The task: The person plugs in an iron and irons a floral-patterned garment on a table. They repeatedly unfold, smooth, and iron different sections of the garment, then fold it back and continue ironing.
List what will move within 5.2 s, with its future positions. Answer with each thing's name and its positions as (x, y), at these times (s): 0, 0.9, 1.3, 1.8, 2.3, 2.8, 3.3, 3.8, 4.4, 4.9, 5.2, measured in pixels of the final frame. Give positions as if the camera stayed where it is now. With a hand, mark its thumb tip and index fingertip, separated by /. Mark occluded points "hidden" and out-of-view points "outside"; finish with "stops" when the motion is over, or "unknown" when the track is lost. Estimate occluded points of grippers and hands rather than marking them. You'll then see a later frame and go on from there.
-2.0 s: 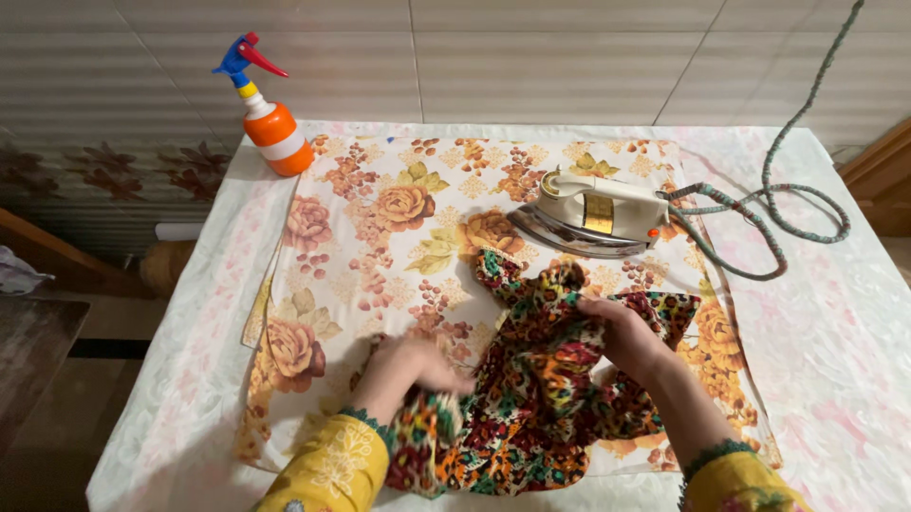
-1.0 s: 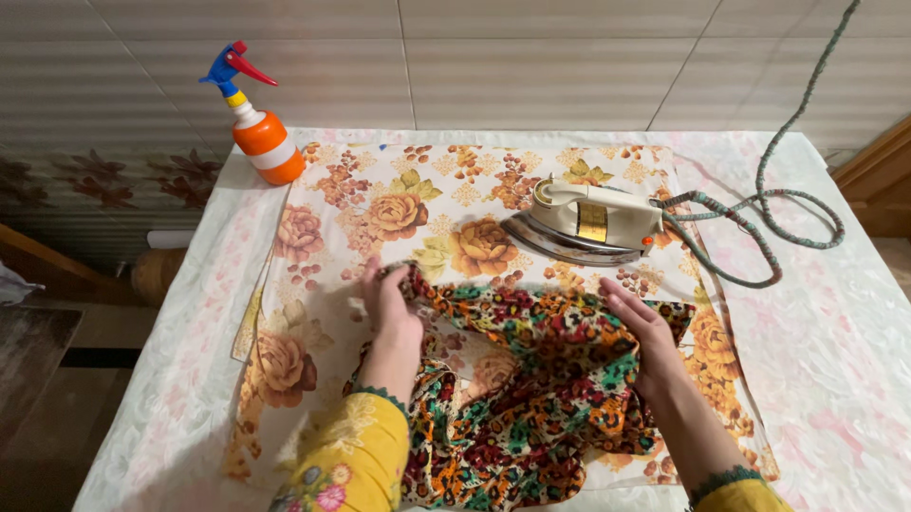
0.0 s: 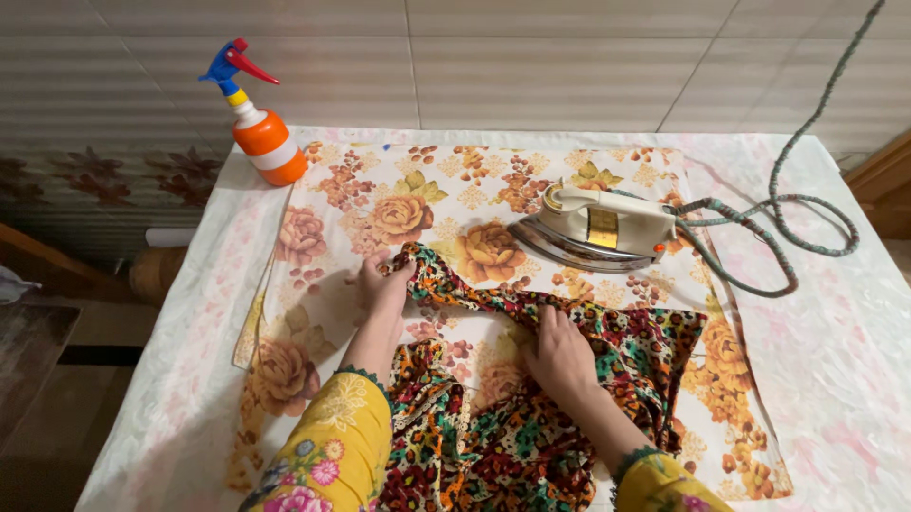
multicolored patterned garment: (538, 398) (532, 400) (533, 403) (540, 404) (547, 400) (547, 397) (555, 398) (555, 396) (554, 398) (554, 385) (556, 381)
left hand: (414, 262)/(387, 253) (378, 271)/(398, 271) (389, 264)/(401, 252) (430, 288)/(432, 247) (407, 281)/(433, 261) (415, 282)/(426, 266) (512, 341)/(517, 317) (562, 367)/(571, 366) (554, 388)/(552, 382) (481, 305)/(479, 294) (447, 274)/(436, 251)
right hand: (521, 345)/(548, 313) (622, 328)/(607, 318) (573, 346)/(579, 319) (580, 384)/(566, 344) (618, 331)/(620, 326) (643, 329)/(645, 319) (639, 331)/(643, 314) (625, 354)/(621, 314) (638, 363)/(625, 320) (589, 332)/(577, 311) (524, 344)/(526, 321)

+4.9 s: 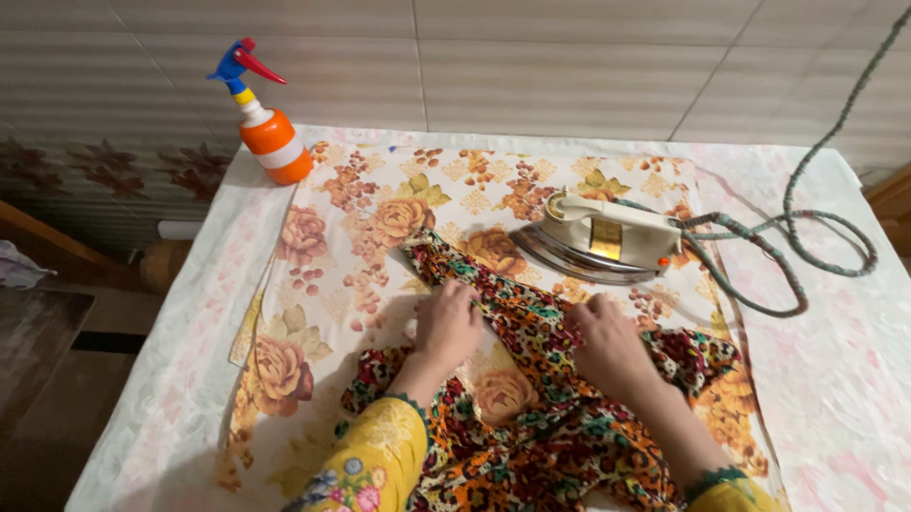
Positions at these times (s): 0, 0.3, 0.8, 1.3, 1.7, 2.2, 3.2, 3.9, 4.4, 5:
cream and gold corded iron: (599, 239) (599, 239) (599, 239) (599, 239) (599, 239) (599, 239) (599, 239) (595, 268) (595, 302) (543, 354)
left hand: (478, 313)/(476, 301) (444, 280)/(435, 255) (455, 276)/(450, 239) (407, 277)/(399, 275) (396, 286)/(383, 273) (453, 295)/(451, 272) (454, 313)/(440, 270) (456, 333)/(446, 283) (460, 338)/(446, 282) (465, 327)/(443, 281)
right hand: (587, 345)/(575, 323) (519, 355)/(522, 331) (531, 408)/(542, 373) (555, 413)/(551, 385) (560, 418)/(558, 391) (564, 391)/(564, 348) (611, 274)/(647, 219) (616, 251)/(612, 232) (621, 283)/(608, 269) (566, 329)/(549, 311)

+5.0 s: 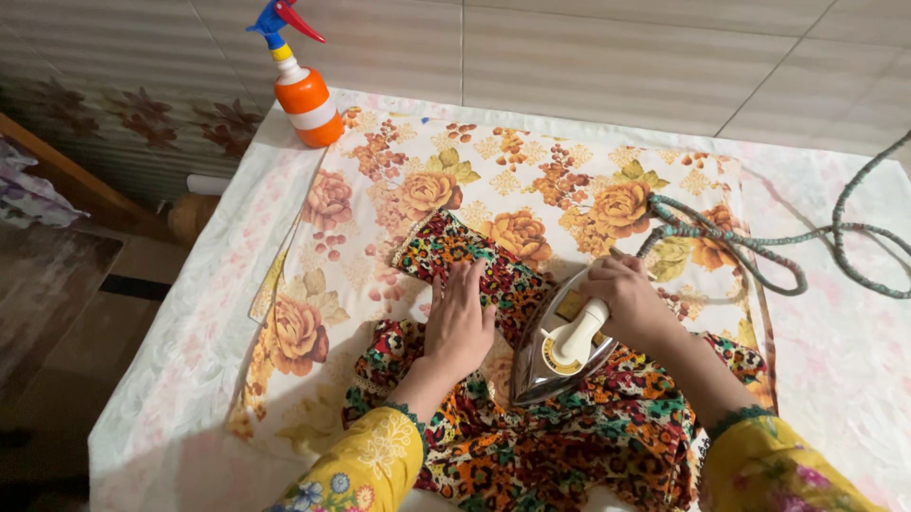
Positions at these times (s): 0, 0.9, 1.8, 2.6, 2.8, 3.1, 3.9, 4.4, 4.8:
cream and gold corded iron: (572, 338) (600, 308) (540, 292) (546, 306) (533, 293) (507, 278) (464, 249) (481, 247) (498, 282)
left hand: (493, 304)/(475, 256) (492, 313)/(472, 269) (454, 288)/(435, 263) (402, 260)/(409, 262) (402, 262)/(404, 264) (399, 261)/(407, 259) (352, 259)/(358, 271) (365, 264)/(373, 278) (396, 265)/(399, 281)
right hand: (596, 316)/(581, 296) (636, 275)/(647, 278) (570, 277)/(571, 271) (564, 301)/(564, 274) (542, 291)/(547, 261) (516, 275)/(521, 251) (472, 239)/(479, 226) (506, 231)/(510, 232) (535, 267)/(527, 259)

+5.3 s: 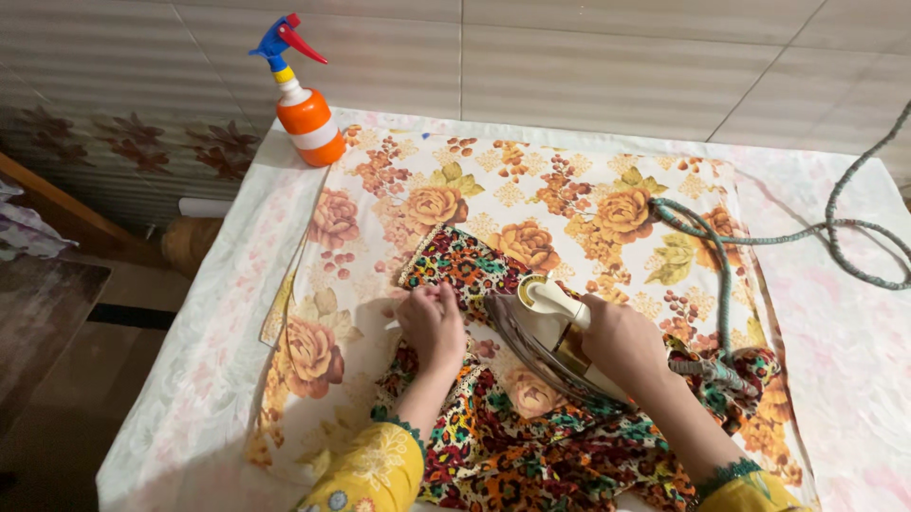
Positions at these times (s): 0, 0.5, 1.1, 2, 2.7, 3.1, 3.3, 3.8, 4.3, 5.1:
multicolored patterned garment: (567, 410) (567, 410) (567, 410) (561, 398) (569, 404) (564, 406) (563, 410) (558, 416) (535, 405) (537, 407)
cream and gold corded iron: (567, 346) (583, 309) (611, 259) (642, 246) stops
left hand: (450, 282)/(439, 294) (485, 296)/(467, 302) (492, 300)/(474, 302) (528, 333)/(509, 326) (615, 395)/(597, 373) (570, 355)/(564, 343) (596, 348)/(591, 334) (463, 361)/(465, 355) (464, 332)/(455, 375) (460, 380)/(464, 346)
right hand: (597, 328)/(586, 300) (616, 289)/(603, 277) (640, 235)/(632, 225) (612, 350)/(638, 322) (626, 358)/(636, 356) (614, 352)/(582, 327) (596, 356)/(557, 301) (592, 343)/(597, 341) (620, 385)/(611, 337) (637, 388)/(629, 366)

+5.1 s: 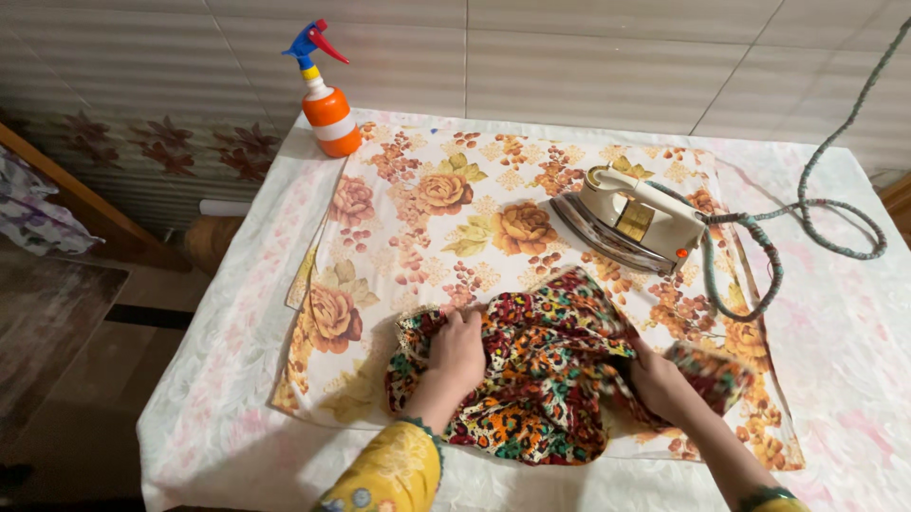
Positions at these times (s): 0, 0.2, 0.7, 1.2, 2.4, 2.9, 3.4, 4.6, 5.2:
multicolored patterned garment: (538, 370) (527, 398) (498, 378) (484, 359) (486, 357) (474, 352) stops
cream and gold corded iron: (629, 222) (629, 222) (629, 222) (629, 222) (629, 222) (629, 222) (612, 235) (516, 254) (514, 291)
left hand: (466, 349)/(470, 320) (432, 358)/(437, 359) (439, 287)/(454, 279) (411, 241)/(399, 261) (475, 325)/(467, 304) (483, 335)/(486, 294) (469, 331)/(477, 296) (474, 333)/(465, 303) (432, 290)/(420, 287)
right hand: (629, 358)/(622, 339) (610, 385)/(614, 402) (628, 300)/(639, 297) (665, 343)/(673, 337) (663, 358)/(665, 312) (632, 259)/(648, 227) (611, 217)/(620, 211) (512, 239)/(516, 220) (502, 279)/(488, 259)

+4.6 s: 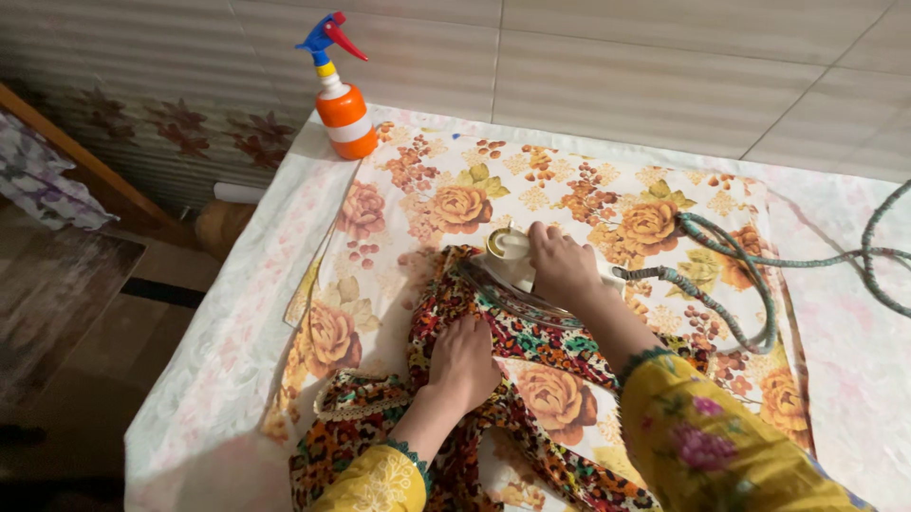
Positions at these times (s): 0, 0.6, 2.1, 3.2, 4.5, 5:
cream and gold corded iron: (538, 282) (533, 322) (629, 347) (650, 255) (696, 238) (696, 238)
left hand: (487, 362)/(479, 328) (444, 318)/(431, 314) (535, 355)/(528, 336) (543, 321)/(541, 301) (466, 361)/(452, 329) (434, 341)/(449, 334)
right hand: (534, 263)/(541, 242) (521, 306)/(507, 283) (644, 310)/(636, 311) (654, 232)/(626, 191) (561, 293)/(553, 294) (631, 289)/(616, 285)

